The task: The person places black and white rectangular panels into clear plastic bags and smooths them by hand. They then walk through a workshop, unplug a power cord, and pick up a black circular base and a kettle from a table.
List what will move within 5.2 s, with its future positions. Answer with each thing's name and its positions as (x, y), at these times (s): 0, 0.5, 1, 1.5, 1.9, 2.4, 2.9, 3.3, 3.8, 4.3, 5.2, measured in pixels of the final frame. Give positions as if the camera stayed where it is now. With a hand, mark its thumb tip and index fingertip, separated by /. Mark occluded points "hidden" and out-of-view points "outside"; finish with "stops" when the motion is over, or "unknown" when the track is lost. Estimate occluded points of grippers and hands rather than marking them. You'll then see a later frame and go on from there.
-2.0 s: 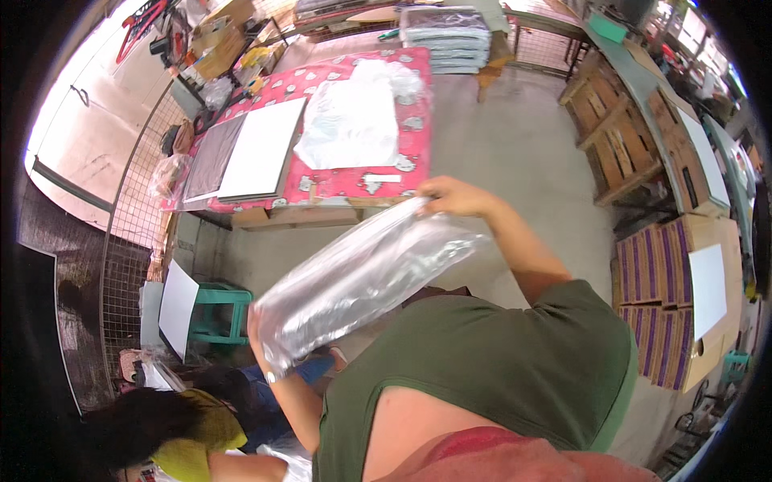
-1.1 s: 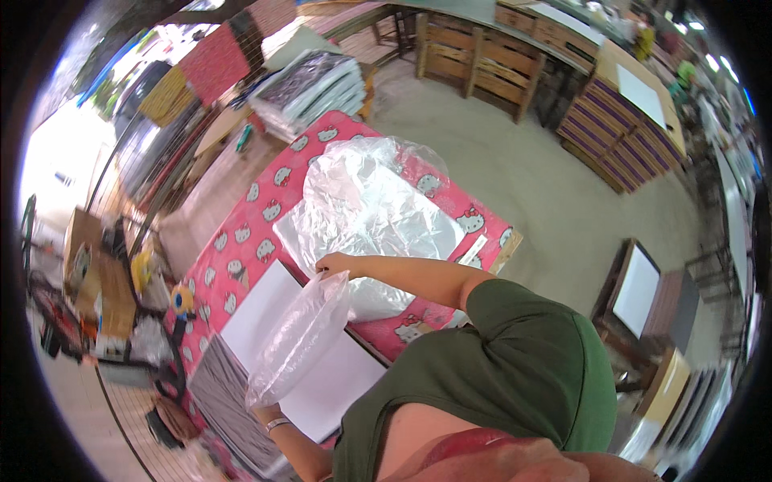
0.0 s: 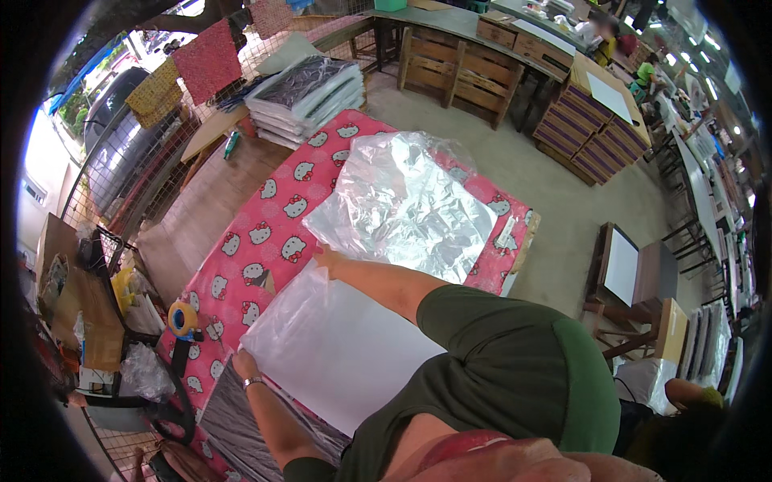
clear plastic bag: (287, 313) (283, 293) (288, 299) (281, 302) (314, 298) (329, 327) (340, 313) (347, 317) (341, 331) (346, 335) (338, 336)
white rectangular panel: (341, 349) (345, 332) (344, 335) (338, 338) (346, 325) (349, 340) (358, 334) (363, 340) (359, 344) (356, 340) (353, 347)
left hand: (242, 349)/(242, 350) (234, 339)/(241, 337) (245, 358)/(252, 352) (239, 363)/(246, 353) (274, 370)/(285, 360) (330, 391)/(303, 392) (355, 352)/(350, 339) (368, 367)/(364, 355) (322, 401)/(316, 399) (335, 418)/(328, 418) (327, 424)/(319, 425)
right hand: (319, 273)/(315, 256) (331, 240)/(328, 238) (334, 249)/(328, 248) (333, 241)/(330, 244) (366, 263)/(362, 264) (396, 301)/(390, 289) (410, 339)/(395, 319) (405, 335)/(399, 321) (418, 314)/(410, 306) (431, 332)/(428, 327) (413, 354)/(397, 343)

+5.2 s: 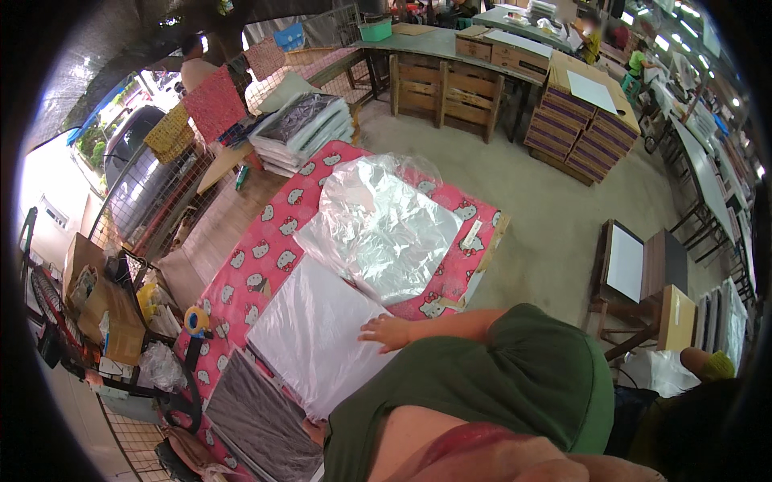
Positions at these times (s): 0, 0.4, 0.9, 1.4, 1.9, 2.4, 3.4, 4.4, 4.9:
clear plastic bag: (318, 333) (310, 335) (319, 335) (322, 334) (331, 334) (334, 358) (260, 432) (258, 425) (251, 422)
white rectangular panel: (334, 345) (331, 343) (332, 343) (331, 341) (334, 337) (332, 357) (258, 431) (258, 425) (251, 422)
left hand: (312, 415)/(307, 417) (315, 416)/(310, 417) (326, 418)/(319, 419) (331, 419)/(323, 419) (336, 424)/(327, 422) (365, 442)/(360, 442) outside (313, 417)/(301, 411) (341, 345)/(335, 338)
right hand: (380, 347)/(364, 337) (376, 319)/(371, 314) (391, 315)/(388, 311) (397, 322)/(392, 318) (407, 317)/(397, 309) (435, 330)/(432, 323) (332, 434)/(331, 433) (398, 295)/(398, 293) (373, 249)/(374, 245)

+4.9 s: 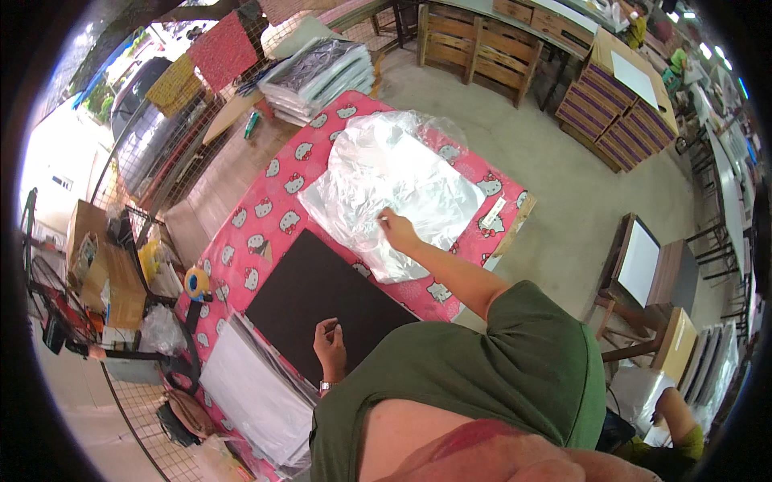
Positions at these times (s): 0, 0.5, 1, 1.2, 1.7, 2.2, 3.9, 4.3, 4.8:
clear plastic bag: (380, 199) (339, 244) (342, 318) (337, 331) (348, 344) (325, 347) (317, 312) (312, 333) (296, 282)
left hand: (339, 327)/(333, 319) (321, 310)/(323, 313) (322, 342)/(318, 344) (313, 347)/(312, 343) (325, 350)/(315, 342) (258, 367)/(273, 353) (296, 407)/(297, 401) (258, 390)/(263, 384) (247, 327)/(254, 321)
right hand: (380, 222)/(382, 217) (340, 318)/(331, 298) (331, 319)/(334, 314) (334, 338)/(329, 329) (340, 337)/(346, 333) (365, 359)/(334, 335) (341, 244)/(333, 232) (320, 274)/(310, 269) (313, 233)/(304, 224)

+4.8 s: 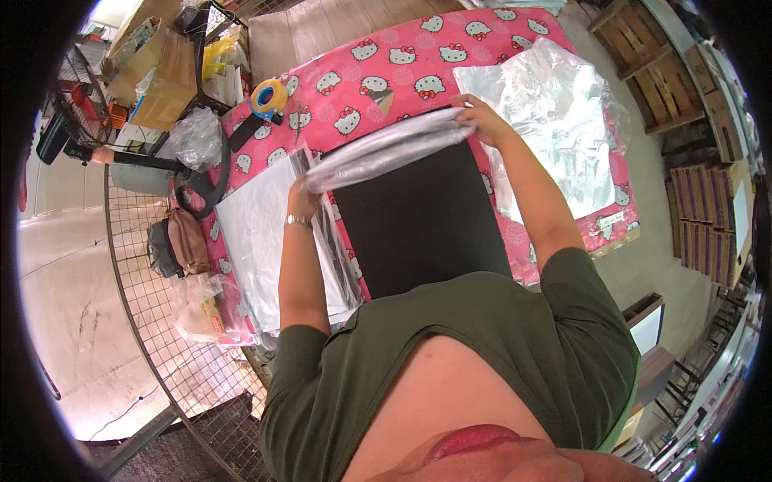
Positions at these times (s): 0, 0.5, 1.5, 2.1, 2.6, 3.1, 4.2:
black rectangular panel: (416, 211) (404, 200) (410, 218) (398, 230) (312, 250) (292, 258) (292, 258)
clear plastic bag: (388, 149) (375, 137) (411, 216) (399, 230) (315, 251) (292, 258) (292, 258)
clear plastic bag: hidden hidden hidden hidden hidden (535, 133) (434, 273)
left hand: (307, 176)/(317, 171) (303, 166)/(306, 166) (372, 314)/(375, 318) (380, 322)/(377, 315) (277, 323)/(274, 319) (280, 311)/(266, 309) (401, 285)/(407, 281)
right hand: (460, 116)/(451, 100) (442, 109)/(436, 99) (511, 269)/(508, 266) (514, 266)/(515, 261) (493, 223)/(494, 215) (517, 203)/(522, 198) (457, 259)/(457, 263)

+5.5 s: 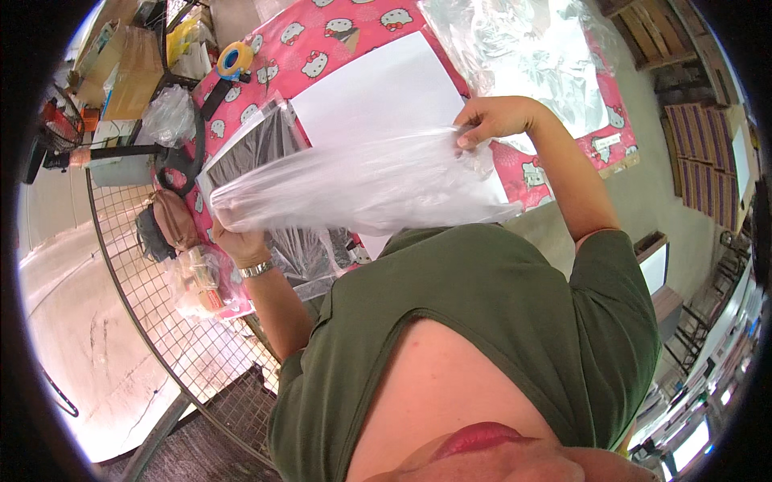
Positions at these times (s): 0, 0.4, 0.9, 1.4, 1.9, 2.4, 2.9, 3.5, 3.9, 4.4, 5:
white rectangular panel: (392, 130) (392, 130) (392, 130) (392, 130) (386, 128) (391, 139) (404, 147) (296, 189) (258, 203) stops
clear plastic bag: (362, 187) (355, 164) (353, 135) (356, 82) (353, 72) (376, 102) (404, 148) (296, 188) (258, 204) stops
clear plastic bag: hidden hidden hidden hidden hidden hidden hidden hidden (528, 78) (530, 81) (479, 150)
left hand: (239, 201)/(244, 184) (241, 165)/(261, 152) (249, 159)/(268, 146) (275, 122)/(283, 118) (269, 113)/(273, 115) (309, 168)/(309, 168) (374, 262)/(375, 259) (279, 289)/(275, 286) (262, 297)/(254, 304) (353, 223)/(351, 215) (424, 160)/(427, 157)
right hand: (459, 130)/(455, 134) (453, 102)/(450, 104) (442, 80)/(429, 83) (426, 39)/(415, 33) (428, 25)/(420, 24) (469, 95)/(461, 93) (516, 213)/(513, 208) (389, 235)/(391, 233) (490, 130)/(492, 123) (524, 120)/(523, 119) (474, 154)/(475, 150)

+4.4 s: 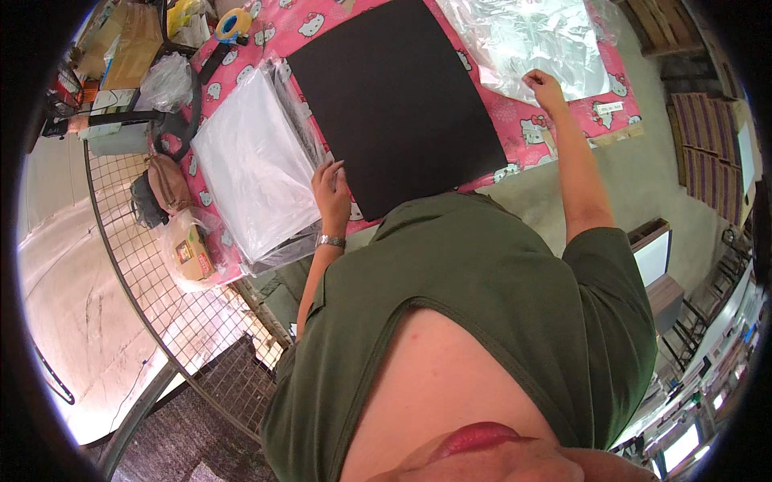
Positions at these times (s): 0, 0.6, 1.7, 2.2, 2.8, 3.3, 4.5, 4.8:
black rectangular panel: (396, 106) (396, 106) (396, 106) (396, 106) (396, 106) (396, 106) (392, 98) (382, 79)
clear plastic bag: (531, 42) (472, 83) (373, 113) (339, 89) (349, 81) (363, 59) (355, 40) (348, 24)
left hand: (343, 172)/(342, 164) (414, 92)/(417, 90) (278, 129)/(296, 116) (229, 137)/(238, 121) (255, 122)/(276, 119) (297, 118)/(305, 115) (284, 74)/(283, 76) (261, 67)/(264, 74)
right hand: (525, 80)/(524, 80) (466, 86)/(468, 85) (432, 80)/(422, 84) (448, 24)/(436, 29) (436, 9)/(423, 7) outside (420, 2)/outside outside

